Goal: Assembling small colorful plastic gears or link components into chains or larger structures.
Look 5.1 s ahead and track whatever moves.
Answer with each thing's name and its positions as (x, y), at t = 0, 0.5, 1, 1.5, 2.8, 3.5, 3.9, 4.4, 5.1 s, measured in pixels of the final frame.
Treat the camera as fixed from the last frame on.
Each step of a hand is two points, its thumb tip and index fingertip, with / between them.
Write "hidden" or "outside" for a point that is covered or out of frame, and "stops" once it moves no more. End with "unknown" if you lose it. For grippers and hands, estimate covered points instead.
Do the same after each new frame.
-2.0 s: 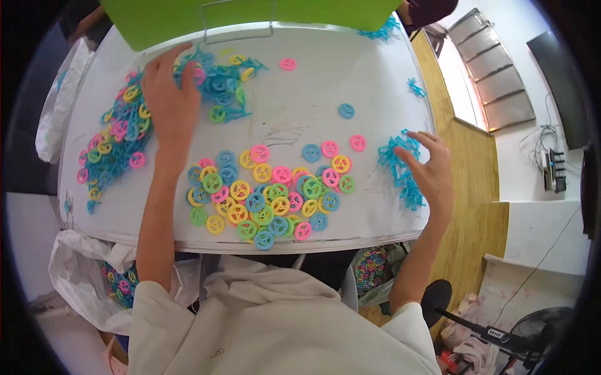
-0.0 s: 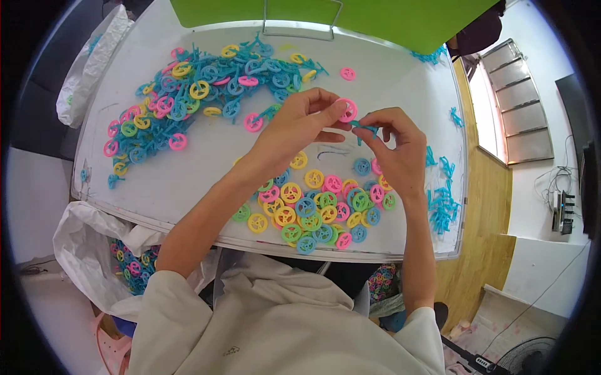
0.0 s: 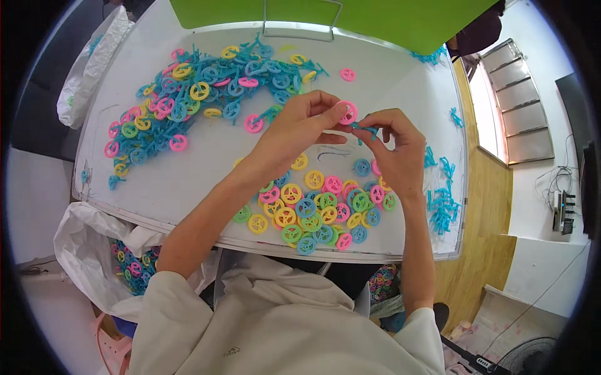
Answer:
pink plastic wheel: (346, 112) (345, 117) (339, 124) (338, 125) (349, 118) (374, 126) hidden hidden hidden
pink plastic wheel: (347, 74) (347, 74) (347, 74) (347, 74) (347, 74) (347, 74) (347, 77) (332, 117) (340, 124)
teal plastic bike frame: (363, 130) (369, 127) (361, 129) (360, 129) (365, 127) (366, 141) (392, 114) (360, 128) (360, 132)
left hand: (349, 105)/(347, 111) (347, 112)/(346, 114) (340, 120)/(336, 122) (339, 121)/(337, 122) (343, 118)/(343, 111) (363, 111)/(367, 115) (345, 79)/(343, 73) (330, 123)/(343, 104) (340, 124)/(344, 114)
right hand: (360, 133)/(363, 122) (361, 130)/(364, 111) (349, 132)/(349, 125) (355, 126)/(351, 124) (355, 123)/(361, 114) (377, 141)/(383, 111) (388, 120)/(388, 114) (362, 133)/(365, 125) (358, 135)/(359, 126)

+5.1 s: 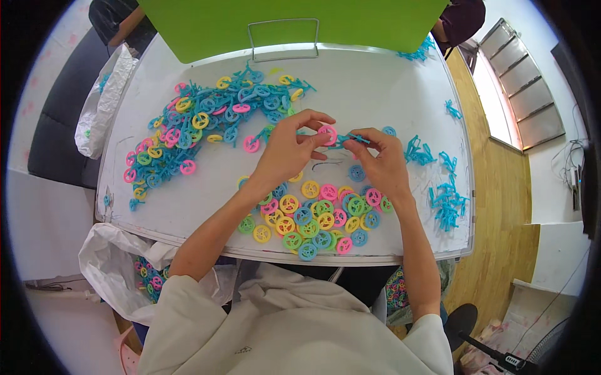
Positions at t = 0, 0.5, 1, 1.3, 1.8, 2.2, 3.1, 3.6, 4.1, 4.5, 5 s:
pink plastic wheel: hidden hidden (363, 146) (368, 146) hidden hidden (270, 97) stops
pink plastic wheel: (327, 135) (328, 141) (334, 135) (335, 139) (331, 130) (329, 134) (243, 92) stops
yellow plastic wheel: (296, 174) (296, 174) (296, 174) (296, 174) (296, 174) (296, 174) (296, 174) (322, 147) (325, 138) (324, 142) (318, 140)
teal plastic bike frame: hidden hidden hidden hidden hidden hidden hidden (405, 129) (350, 137) (349, 142) (344, 145)
left hand: (328, 135)/(332, 125) (323, 142)/(331, 132) (329, 135)/(333, 125) (329, 138)/(336, 129) (326, 130)/(332, 118) (330, 139)/(336, 124) (286, 158)/(293, 145) (324, 151)/(321, 145) (332, 129)/(330, 134) (329, 133)/(327, 137) (324, 138)/(321, 140)
right hand: (349, 143)/(349, 135) (348, 144)/(347, 139) (344, 146)/(348, 130) (344, 146)/(347, 132) (351, 144)/(347, 141) (358, 149)/(352, 151) (421, 171)/(408, 156) (402, 137)/(400, 124) (348, 142)/(345, 134) (347, 145)/(343, 138) (340, 148)/(336, 139)

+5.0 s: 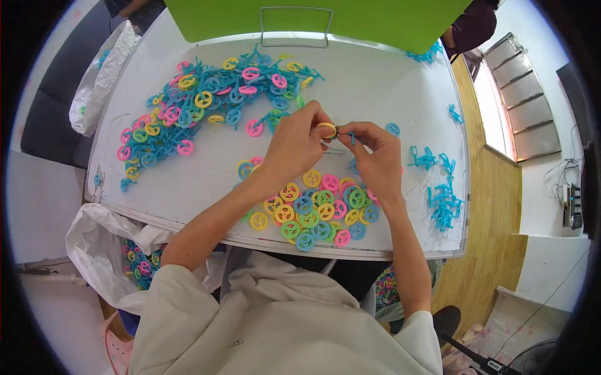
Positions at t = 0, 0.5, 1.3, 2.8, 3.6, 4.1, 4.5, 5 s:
yellow plastic wheel: (326, 129) (327, 130) hidden (101, 178) stops
teal plastic bike frame: (349, 137) (351, 135) (369, 134) (358, 130) (351, 139) (359, 132) (364, 133) (373, 123)
yellow plastic wheel: (312, 178) (312, 178) (312, 178) (314, 181) (329, 134) (344, 126) (347, 127) (355, 123)
left hand: (330, 128)/(327, 130) (331, 127)/(328, 129) (243, 64)/(245, 56) (311, 176)/(316, 165) (328, 133)/(330, 130) (336, 125)/(339, 119) (340, 127)/(344, 117) (342, 126)/(345, 116)
right hand: (346, 139)/(342, 130) (346, 139)/(342, 128) (370, 133)/(368, 123) (357, 131)/(357, 125) (347, 143)/(346, 137) (353, 137)/(354, 127) (354, 131)/(352, 127) (364, 123)/(361, 114)

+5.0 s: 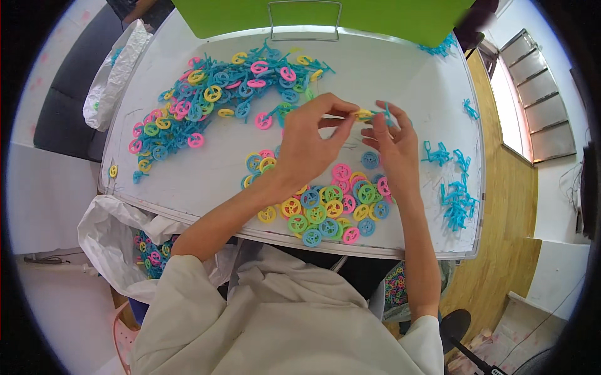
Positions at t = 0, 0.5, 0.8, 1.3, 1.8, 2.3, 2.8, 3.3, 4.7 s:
teal plastic bike frame: (383, 116) (412, 117) (395, 124) (373, 129) (364, 133) (352, 136) (359, 129) (367, 125) (369, 127)
yellow plastic wheel: (363, 115) (401, 121) (392, 145) hidden hidden hidden hidden hidden hidden
yellow plastic wheel: (300, 187) (303, 183) (326, 156) (335, 144) (340, 123) (336, 124) (340, 122) (348, 120) (348, 121)
left hand: (351, 119)/(353, 109) (300, 188)/(306, 174) (327, 165)/(325, 157) (339, 139)/(333, 140) (341, 115)/(338, 119) (340, 118)/(338, 124) (339, 117)/(339, 119) (342, 114)/(348, 110) (346, 116)/(352, 111)
right hand: (374, 116)/(371, 107) (422, 109)/(409, 106) (399, 113)/(384, 100) (367, 133)/(363, 116) (355, 142)/(355, 123) (349, 142)/(351, 127) (354, 136)/(356, 121) (358, 132)/(363, 113) (360, 133)/(365, 119)

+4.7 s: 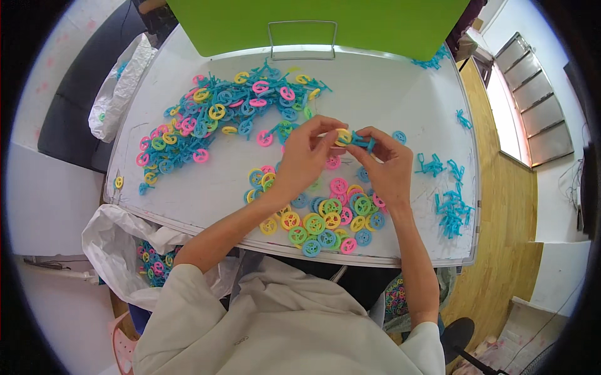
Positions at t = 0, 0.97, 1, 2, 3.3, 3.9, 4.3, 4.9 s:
yellow plastic wheel: (342, 137) (255, 89) stops
pink plastic wheel: (332, 161) (332, 161) (332, 161) (337, 135) (342, 133) (342, 135) (340, 129) (384, 149)
teal plastic bike frame: hidden (437, 136) (432, 133) (358, 145) (361, 139) (362, 141) (357, 127) (385, 124)
left hand: (339, 132)/(345, 128) (287, 102)/(286, 95) (306, 118)/(306, 110) (338, 131)/(339, 137) (337, 131)/(341, 125) (338, 133)/(340, 128) (339, 135)/(342, 125) (341, 188)/(341, 177)
right hand: (353, 147)/(358, 134) (445, 136)/(438, 134) (439, 130)/(432, 130) (356, 150)/(357, 133) (355, 138)/(354, 133) (353, 141)/(356, 135) (360, 134)/(365, 121) (391, 126)/(385, 119)

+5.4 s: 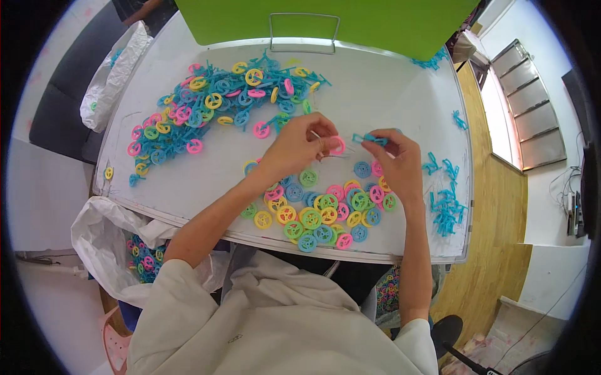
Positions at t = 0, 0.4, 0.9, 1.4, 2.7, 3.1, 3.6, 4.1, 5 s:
teal plastic bike frame: (370, 140) (351, 151) (349, 150) (356, 141) (352, 144) hidden hidden hidden hidden
pink plastic wheel: (336, 144) (332, 142) (330, 145) (339, 126) (333, 142) (298, 113) (255, 81) stops
blue plastic wheel: (362, 169) (362, 169) (362, 169) (362, 169) (362, 169) (362, 169) (353, 152) (334, 131) (332, 137)
teal plastic bike frame: hidden hidden hidden hidden hidden (432, 169) (416, 134) (362, 142) (354, 149)
left hand: (339, 149)/(335, 147) (338, 139)/(337, 138) (329, 144)/(331, 141) (336, 127)/(338, 118) (330, 131)/(336, 127) (271, 78)/(273, 67) (353, 157)/(357, 147) (339, 126)/(341, 124) (326, 138)/(332, 133)
right hand: (369, 144)/(372, 136) (353, 157)/(354, 146) (349, 159)/(348, 149) (349, 144)/(355, 123) (349, 155)/(356, 129) (435, 179)/(435, 160) (421, 135)/(413, 125) (358, 148)/(357, 134) (360, 154)/(351, 139)

